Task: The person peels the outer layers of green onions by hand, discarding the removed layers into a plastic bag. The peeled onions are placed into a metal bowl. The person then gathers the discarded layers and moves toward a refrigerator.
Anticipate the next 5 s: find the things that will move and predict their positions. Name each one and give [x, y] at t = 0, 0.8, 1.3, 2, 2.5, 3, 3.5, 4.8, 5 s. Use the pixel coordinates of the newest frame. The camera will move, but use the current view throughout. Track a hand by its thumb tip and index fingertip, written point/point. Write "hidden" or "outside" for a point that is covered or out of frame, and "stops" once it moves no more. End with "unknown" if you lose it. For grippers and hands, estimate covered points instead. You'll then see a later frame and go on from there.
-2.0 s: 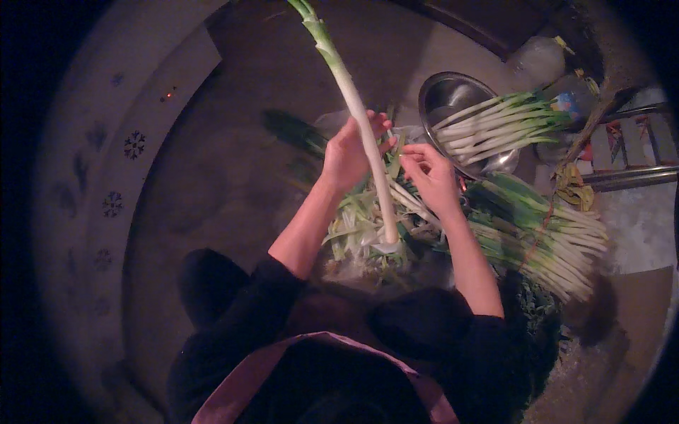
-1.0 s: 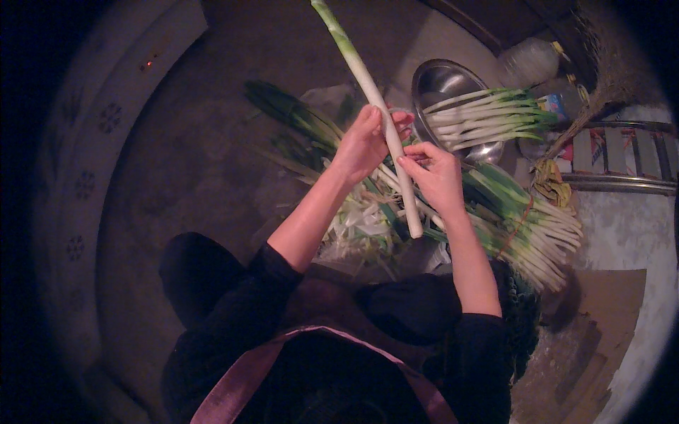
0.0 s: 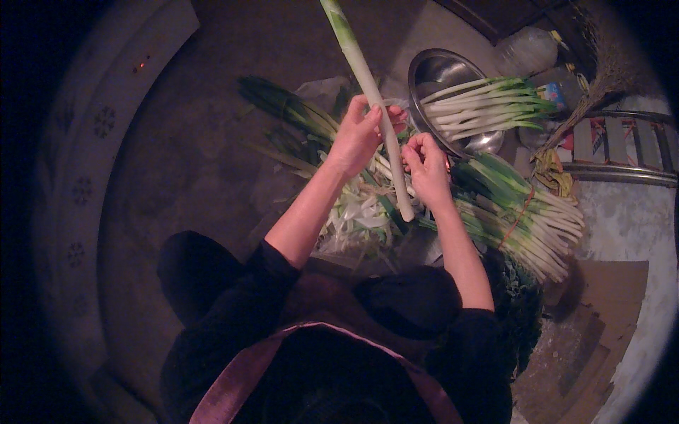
long green onion: [373, 98] [358, 101] [296, 93] [330, 108] [333, 113] [330, 113] [334, 113] [360, 100] [364, 101]
left hand: [378, 105]/[380, 104] [363, 100]/[359, 97] [283, 86]/[294, 79] [312, 87]/[332, 74] [312, 91]/[341, 83] [307, 89]/[335, 82] [311, 87]/[339, 83] [393, 143]/[382, 121] [397, 150]/[388, 126]
right hand: [402, 148]/[405, 147] [409, 154]/[408, 155] [432, 187]/[426, 187] [372, 201]/[367, 190] [365, 191]/[362, 178] [374, 207]/[370, 196] [378, 204]/[377, 193] [399, 166]/[404, 156] [406, 162]/[405, 164]

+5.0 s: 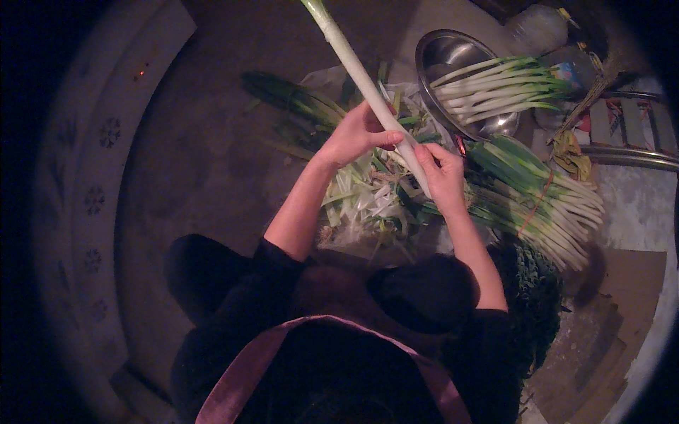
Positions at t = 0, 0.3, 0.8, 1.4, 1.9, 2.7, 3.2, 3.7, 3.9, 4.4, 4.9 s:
long green onion: [366, 87] [344, 82] [364, 95] [345, 112] [336, 99] [342, 108] [461, 84] hidden hidden hidden hidden
long green onion: [331, 114] [331, 114] [331, 114] [331, 114] [331, 114] [331, 114] [331, 114] [331, 114] [331, 114] [374, 107] [457, 84]
left hand: [404, 136]/[394, 111] [407, 138]/[397, 106] [413, 154]/[403, 129] [370, 139]/[370, 120] [374, 120]/[365, 111] [358, 102]/[348, 106] [375, 97]/[376, 108] [378, 148]/[374, 137] [385, 191]/[384, 175] [395, 134]/[392, 128] [416, 130]/[420, 122]
right hand: [416, 149]/[414, 151] [426, 146]/[428, 147] [460, 132]/[458, 135] [425, 188]/[427, 173] [427, 180]/[433, 175] [422, 199]/[427, 189] [440, 134]/[441, 137] [421, 160]/[421, 155] [418, 174]/[424, 163] [430, 182]/[434, 185] [441, 83]/[427, 74]

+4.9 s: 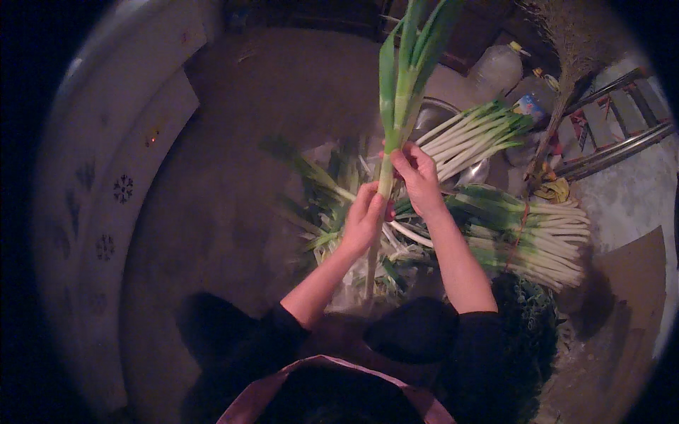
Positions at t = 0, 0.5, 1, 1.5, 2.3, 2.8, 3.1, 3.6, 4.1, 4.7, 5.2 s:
long green onion: [390, 154] [383, 156] [375, 158] [351, 154] [298, 116] [338, 127] [359, 134] [384, 133] [359, 140] [378, 151] [386, 158]
left hand: [383, 194]/[387, 187] [376, 196]/[362, 188] [368, 191]/[368, 188] [352, 178]/[354, 182] [284, 103]/[297, 98] [325, 151]/[355, 149] [359, 168]/[354, 165] [355, 166]/[372, 174] [356, 168]/[361, 173] [381, 189]/[360, 177] [394, 196]/[365, 181]
right hand: [396, 152]/[386, 147] [394, 144]/[387, 144] [410, 149]/[401, 150] [408, 202]/[401, 207] [407, 241]/[405, 242] [369, 116]/[366, 117] [368, 104]/[365, 111] [403, 111]/[395, 115] [391, 176]/[400, 182] [374, 170]/[377, 171] [392, 165]/[394, 171]

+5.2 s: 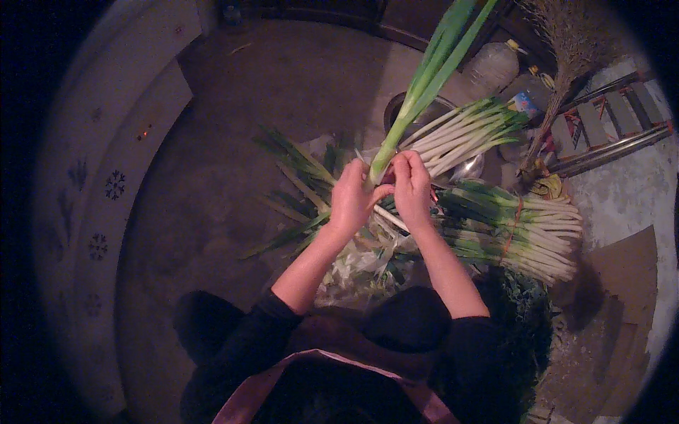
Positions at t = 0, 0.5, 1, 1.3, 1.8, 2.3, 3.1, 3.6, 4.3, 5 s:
long green onion: [386, 152] [388, 152] [387, 145] [391, 144] [376, 136] [400, 152] [368, 194] [308, 168] [356, 138] [311, 147]
left hand: [394, 190]/[365, 174] [386, 180]/[378, 175] [371, 173]/[373, 184] [369, 173]/[376, 187] [347, 163]/[366, 188] [371, 178]/[374, 191] [355, 191]/[355, 212] [305, 144]/[322, 167] [362, 139]/[369, 141] [297, 128]/[306, 127]
right hand: [393, 159]/[394, 164] [404, 161]/[407, 164] [407, 166]/[406, 159] [415, 123]/[408, 118] [395, 174]/[394, 181] [433, 122]/[427, 127] [490, 142]/[479, 126] [526, 138]/[513, 138] [370, 174]/[365, 181] [399, 221]/[389, 220]

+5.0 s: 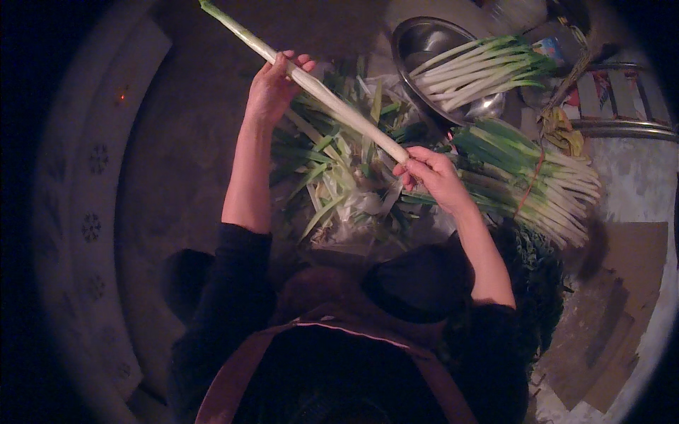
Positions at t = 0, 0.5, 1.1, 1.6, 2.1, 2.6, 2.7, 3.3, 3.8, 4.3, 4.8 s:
long green onion: [297, 76] [296, 79] [298, 83] [339, 66] [338, 55] [349, 63] [315, 59] [268, 90] [256, 72] [301, 88] [307, 84]
left hand: [280, 56]/[292, 54] [278, 57]/[291, 54] [274, 63]/[285, 59] [345, 68]/[350, 45] [385, 97]/[358, 57] [388, 113]/[375, 69] [385, 111]/[373, 68] [254, 80]/[252, 75] [305, 95]/[305, 73] [320, 98]/[322, 81] [328, 97]/[331, 81]
right hand: [407, 162]/[396, 160] [397, 165]/[384, 170] [472, 177]/[452, 183] [373, 114]/[378, 105] [395, 105]/[395, 98] [413, 106]/[411, 105] [421, 98]/[417, 101] [471, 138]/[469, 139] [354, 136]/[357, 130] [367, 147]/[365, 146] [369, 137]/[370, 135]

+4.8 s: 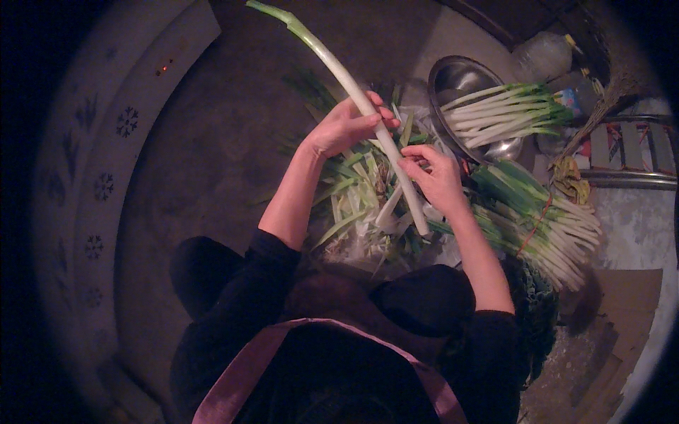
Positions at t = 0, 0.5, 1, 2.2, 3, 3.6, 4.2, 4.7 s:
long green onion: [361, 101] [369, 97] [373, 92] [320, 111] [455, 114] [500, 110] hidden hidden
long green onion: [381, 144] [381, 144] [381, 144] [381, 144] [381, 144] [381, 144] [389, 96] [429, 91]
left hand: [379, 117]/[382, 103] [396, 127]/[395, 109] [407, 135]/[401, 115] [311, 110]/[309, 92] [396, 124]/[399, 129] [371, 156]/[367, 151] [388, 182]/[390, 172] [438, 130]/[442, 126]
right hand: [406, 159]/[407, 158] [412, 149]/[417, 148] [409, 155]/[413, 152] [523, 184]/[519, 188] [465, 155]/[442, 156] [460, 138]/[463, 135] [433, 176]/[441, 175] [447, 140]/[442, 132]

